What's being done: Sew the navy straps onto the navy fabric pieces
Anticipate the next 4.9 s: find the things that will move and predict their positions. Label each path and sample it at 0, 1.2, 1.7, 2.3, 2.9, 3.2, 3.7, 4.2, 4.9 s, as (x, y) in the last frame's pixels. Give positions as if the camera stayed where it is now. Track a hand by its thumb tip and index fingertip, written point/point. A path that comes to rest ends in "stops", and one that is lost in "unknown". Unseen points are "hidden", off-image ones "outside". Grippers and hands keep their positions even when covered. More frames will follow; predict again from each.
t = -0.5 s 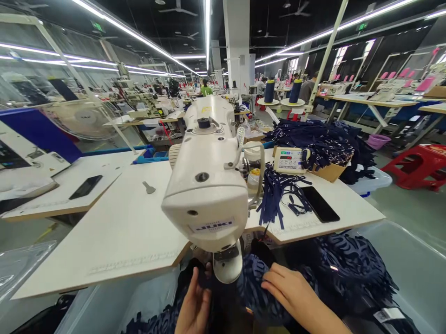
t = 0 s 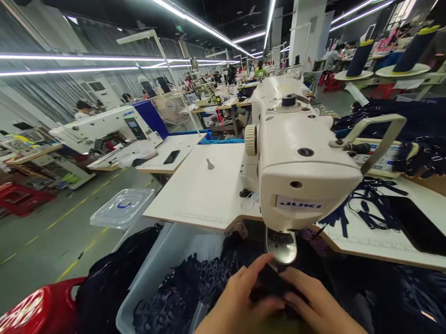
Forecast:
navy patterned fabric piece: (270, 286) (292, 279) (303, 276) (299, 271) (299, 271) (298, 270) (297, 269) (294, 268) (307, 265)
left hand: (278, 301)/(272, 257) (296, 282)/(288, 274) (284, 268)/(288, 257) (277, 262)/(283, 246) (280, 262)/(283, 244) (279, 263)/(283, 244) (279, 263)/(283, 244) (281, 262)/(280, 243) (287, 261)/(284, 244)
right hand: (282, 297)/(272, 290) (301, 283)/(293, 279) (293, 241)/(299, 250) (294, 233)/(293, 240) (294, 235)/(295, 246) (295, 236)/(294, 243) (295, 235)/(291, 241) (294, 236)/(294, 243) (325, 261)/(321, 256)

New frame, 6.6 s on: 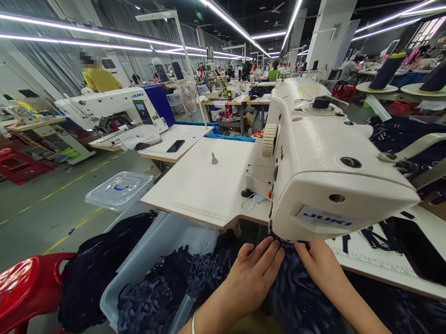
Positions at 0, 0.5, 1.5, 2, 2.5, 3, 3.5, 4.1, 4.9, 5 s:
navy patterned fabric piece: (289, 283) (294, 281) (295, 280) (302, 283) (300, 283) (299, 284) (303, 283) (304, 275) (308, 277) (309, 278)
navy strap with metal slider: hidden hidden (367, 256) (318, 254) (301, 246) (295, 247) (295, 248) hidden hidden hidden
left hand: (271, 269)/(283, 252) (272, 267)/(281, 250) (275, 272)/(280, 270) (298, 281)/(287, 258) (289, 287)/(297, 274) (285, 284)/(297, 269) (291, 279)/(298, 267) (295, 279)/(297, 257) (300, 270)/(295, 250) (301, 270)/(296, 250)
right hand: (296, 237)/(298, 246) (298, 234)/(296, 239) (379, 257)/(374, 255) (316, 234)/(312, 249) (298, 241)/(299, 244) (297, 242)/(296, 245) (300, 241)/(298, 246) (295, 234)/(289, 235) (293, 227)/(284, 227) (292, 226)/(284, 224)

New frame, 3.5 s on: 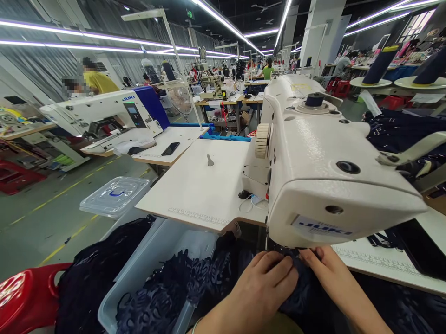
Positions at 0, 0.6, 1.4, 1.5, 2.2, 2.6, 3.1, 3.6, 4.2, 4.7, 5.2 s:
navy patterned fabric piece: (303, 289) (305, 281) (309, 283) (309, 284) (306, 279) (306, 279) (308, 278) (306, 274) (282, 272) (255, 269) (242, 277)
navy strap with metal slider: (294, 251) hidden hidden hidden hidden hidden hidden hidden hidden (318, 242) (367, 273)
left hand: (291, 287)/(298, 272) (295, 286)/(297, 262) (300, 276)/(295, 255) (301, 276)/(295, 255) (299, 282)/(291, 255) (300, 281)/(294, 257) (304, 279)/(295, 253) (302, 277)/(292, 253) (256, 272)/(244, 279) (195, 249)/(193, 251) (216, 246)/(218, 242)
right hand: (300, 245)/(297, 249) (294, 237)/(288, 237) (291, 230)/(283, 229) (291, 229)/(283, 226) (290, 232)/(283, 227) (293, 234)/(283, 232) (292, 230)/(289, 239) (288, 230)/(279, 231) (292, 231)/(279, 222) (343, 232)/(336, 233) (393, 258)/(385, 263)

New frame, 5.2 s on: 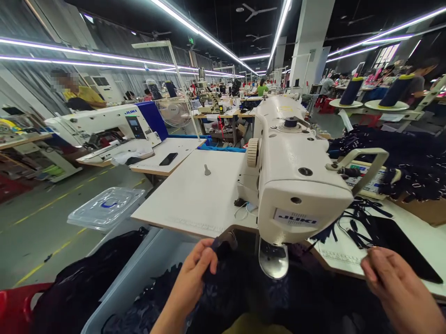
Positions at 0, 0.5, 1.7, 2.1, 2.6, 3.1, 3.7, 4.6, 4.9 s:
navy patterned fabric piece: (237, 278) (271, 310) (275, 309) (271, 299) (275, 303) (280, 313) (281, 315) (278, 281) (279, 281)
navy strap with metal slider: (348, 269) (288, 287) (288, 293) (294, 282) (313, 283) (325, 307) (313, 286) (285, 256) (286, 253)
left hand: (212, 249)/(215, 246) (278, 292)/(280, 291) (281, 306)/(285, 311) (283, 292)/(269, 287) (290, 295)/(282, 294) (283, 292)/(288, 300) (289, 300)/(287, 298) (277, 293)/(282, 276) (280, 298)/(285, 271)
right hand: (368, 253)/(363, 260) (287, 290)/(284, 289) (292, 295)/(282, 275) (296, 284)/(293, 277) (294, 290)/(295, 288) (296, 301)/(301, 307) (298, 294)/(299, 296) (282, 256)/(284, 250) (283, 253)/(284, 245)

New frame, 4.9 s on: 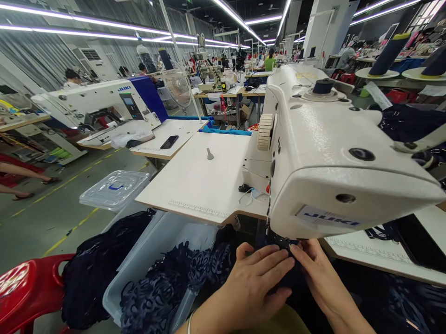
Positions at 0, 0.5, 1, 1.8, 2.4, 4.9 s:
navy patterned fabric piece: (287, 271) (293, 269) (300, 277) (301, 276) (302, 277) (292, 273)
left hand: (288, 289)/(295, 262) (287, 273)/(294, 259) (290, 266)/(289, 243) stops
right hand: (292, 244)/(292, 234) (296, 233)/(293, 232) (291, 224)/(291, 225) (289, 225)/(290, 233) (291, 225)/(282, 219) (295, 268)/(286, 265)

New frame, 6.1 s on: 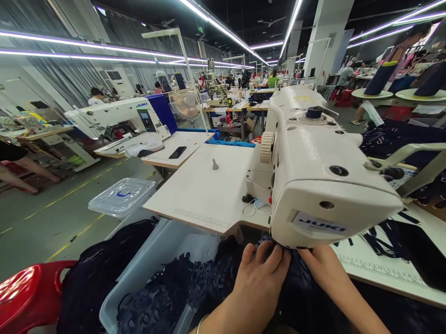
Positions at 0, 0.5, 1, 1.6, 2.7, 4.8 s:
navy patterned fabric piece: (296, 283) (298, 285) (297, 282) (301, 284) (297, 278) (344, 308)
left hand: (282, 267)/(289, 253) (283, 268)/(289, 252) (282, 269)/(287, 250) (289, 277)/(290, 252) (291, 284)/(291, 255) outside/(313, 303)
right hand: (296, 238)/(297, 245) (297, 239)/(295, 248) (296, 241)/(291, 246) (297, 241)/(296, 251) (298, 242)/(297, 248) (341, 274)/(327, 269)

